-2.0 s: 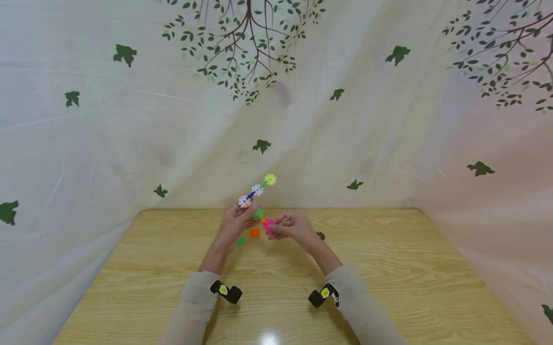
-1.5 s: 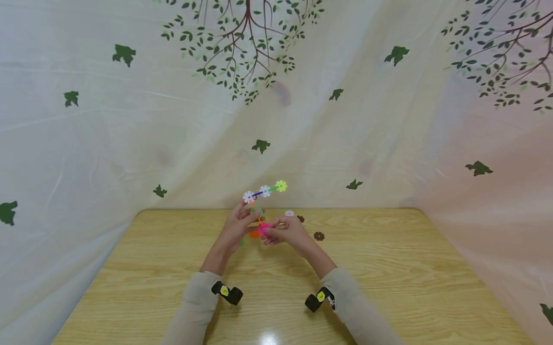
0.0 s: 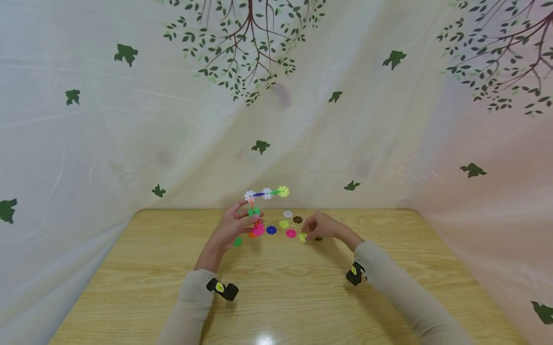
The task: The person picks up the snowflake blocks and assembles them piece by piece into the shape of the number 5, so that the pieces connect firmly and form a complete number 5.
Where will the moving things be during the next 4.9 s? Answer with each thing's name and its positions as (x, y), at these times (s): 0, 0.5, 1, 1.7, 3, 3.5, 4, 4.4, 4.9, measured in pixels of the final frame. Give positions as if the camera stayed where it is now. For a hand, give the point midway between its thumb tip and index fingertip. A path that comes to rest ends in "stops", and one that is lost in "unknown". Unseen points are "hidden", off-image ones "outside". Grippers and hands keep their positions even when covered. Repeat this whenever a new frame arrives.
yellow snowflake block: (303, 237) (303, 237) (302, 239) (277, 229) (267, 229) (264, 229) (263, 228) (268, 228) (278, 224)
left hand: (257, 208) (257, 208) (257, 207) (255, 206) (260, 207) (256, 207) (257, 206) (261, 205) (274, 221)
right hand: (305, 236) (305, 238) (304, 237) (280, 228) (270, 230) (268, 229) (265, 228) (272, 228) (281, 225)

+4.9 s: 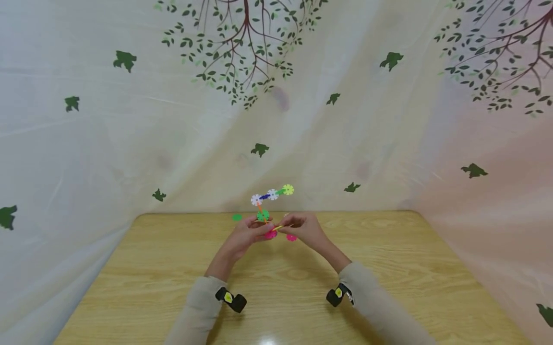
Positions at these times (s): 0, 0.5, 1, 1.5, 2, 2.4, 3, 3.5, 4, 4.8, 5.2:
multicolored snowflake block assembly: (264, 216) (257, 214) (254, 212) (253, 212) (251, 211) (252, 212) (252, 211) (247, 220) (237, 215) (227, 211) (229, 212)
yellow snowflake block: (277, 227) (272, 227) (269, 225) (268, 224) (266, 223) (267, 224) (267, 224) hidden hidden hidden hidden
pink snowflake block: (291, 238) (291, 238) (291, 237) (286, 220) (276, 219) (275, 220) (273, 221) (271, 218) (261, 214) (251, 209) (253, 210)
brown snowflake block: (317, 240) (317, 240) (317, 240) (317, 240) (317, 240) (317, 240) (317, 240) (317, 240) (317, 240) (316, 238) (306, 233)
left hand: (273, 224) (267, 221) (264, 220) (262, 219) (261, 219) (262, 219) (264, 219) (272, 220) (262, 216) (252, 211) (254, 211)
right hand: (280, 228) (292, 231) (293, 237) (287, 218) (278, 217) (276, 217) (276, 218) (274, 214) (280, 223) (317, 238) (306, 232)

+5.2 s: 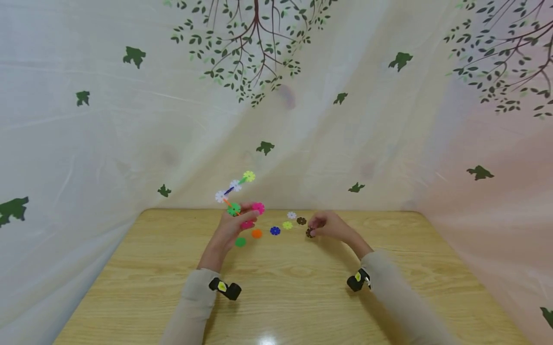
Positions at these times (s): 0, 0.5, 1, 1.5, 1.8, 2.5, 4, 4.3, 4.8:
multicolored snowflake block assembly: (234, 209) (237, 210) (238, 210) (238, 211) (239, 212) (251, 230) (256, 252) stops
yellow snowflake block: hidden hidden hidden hidden hidden (269, 233) (271, 244) stops
pink snowflake block: (258, 208) (261, 211) (262, 212) (262, 216) (264, 216) (274, 224) (271, 234) stops
brown snowflake block: (310, 232) (277, 212) (272, 212) (272, 217) (273, 217) (283, 223) (276, 227) stops
left hand: (259, 209) (262, 211) (264, 211) (264, 213) (265, 213) (238, 200) (271, 231) stops
right hand: (310, 231) (280, 213) (275, 214) (273, 219) (273, 218) (282, 223) (302, 220) (301, 222) (298, 224)

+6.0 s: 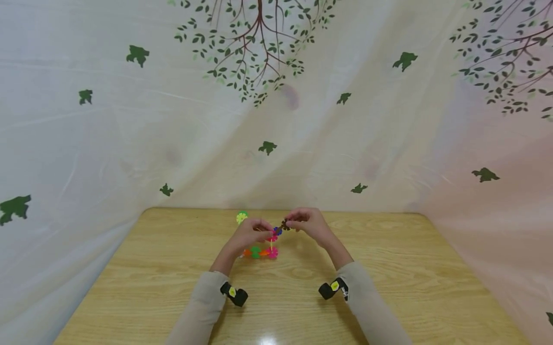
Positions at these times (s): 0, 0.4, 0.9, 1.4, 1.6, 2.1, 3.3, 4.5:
multicolored snowflake block assembly: (256, 252) (257, 254) (258, 257) (257, 254) (256, 255) (252, 259) (249, 260) (254, 264)
yellow snowflake block: (272, 245) (273, 247) (274, 248) (271, 246) (272, 247) (268, 248) (259, 243) (264, 246)
pink snowflake block: (273, 237) (274, 240) (274, 239) (273, 240) (272, 240) (267, 240) (255, 236) (259, 238)
brown snowflake block: (285, 224) (284, 225) (285, 225) (283, 225) (280, 226) (277, 225) (258, 219) (263, 221)
blue snowflake block: (278, 232) (278, 232) (278, 232) (278, 232) (278, 232) (278, 232) (277, 229) (272, 222)
left hand: (274, 233) (273, 235) (274, 235) (280, 231) (279, 231) (274, 228) (260, 221) (265, 221)
right hand: (287, 220) (285, 221) (285, 221) (284, 221) (282, 222) (278, 220) (279, 229) (275, 223)

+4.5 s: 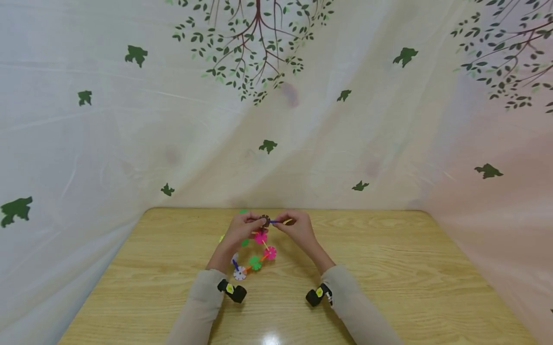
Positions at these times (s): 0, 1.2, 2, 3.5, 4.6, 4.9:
pink snowflake block: (260, 237) (259, 238) (262, 240) (270, 243) stops
brown snowflake block: (264, 220) (262, 220) (265, 221) (276, 225) stops
blue snowflake block: (273, 221) (272, 222) (274, 224) (284, 227) (290, 222) (288, 224)
left hand: (266, 220) (270, 221) (271, 222) (279, 226) stops
right hand: (276, 222) (278, 222) (287, 220) (285, 230) (288, 224) (286, 225)

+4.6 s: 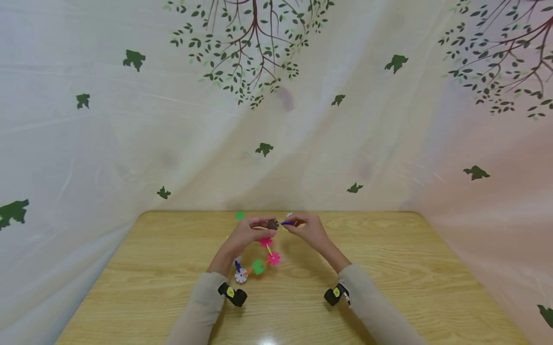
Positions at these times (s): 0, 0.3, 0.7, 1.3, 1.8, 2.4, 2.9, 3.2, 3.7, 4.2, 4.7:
multicolored snowflake block assembly: (257, 267) (253, 266) (251, 265) (254, 267) (246, 263) (245, 263) (246, 262) (247, 263) (248, 264) (249, 265) (232, 263)
yellow snowflake block: (269, 251) (268, 252) (266, 253) (268, 252) (258, 247) (255, 244) (255, 244) (256, 246) (259, 246) (258, 248) (240, 244)
pink snowflake block: (265, 242) (265, 244) (265, 243) (265, 243) (254, 238) (251, 237) (251, 236) (252, 237) (254, 238) (254, 239) (235, 236)
brown snowflake block: (272, 224) (274, 226) (275, 228) (273, 225) (265, 225) (256, 225) (255, 226) (257, 226) (251, 225) (245, 224) (239, 224)
blue snowflake block: (287, 223) (284, 225) (285, 227) (280, 226) (270, 219) (264, 215) (263, 215) (265, 217) (268, 219) (267, 219) (247, 215)
yellow snowflake block: (286, 228) (286, 228) (286, 228) (286, 228) (286, 228) (288, 231) (281, 219) (276, 213) (276, 217) (273, 217) (253, 213)
left hand: (276, 226) (277, 227) (279, 226) (278, 225) (268, 218) (263, 215) (263, 215) (265, 215) (269, 217) (268, 217) (251, 211)
right hand: (284, 225) (282, 227) (284, 229) (282, 225) (286, 224) (290, 231) (282, 216) (279, 211) (278, 214) (275, 215) (262, 234)

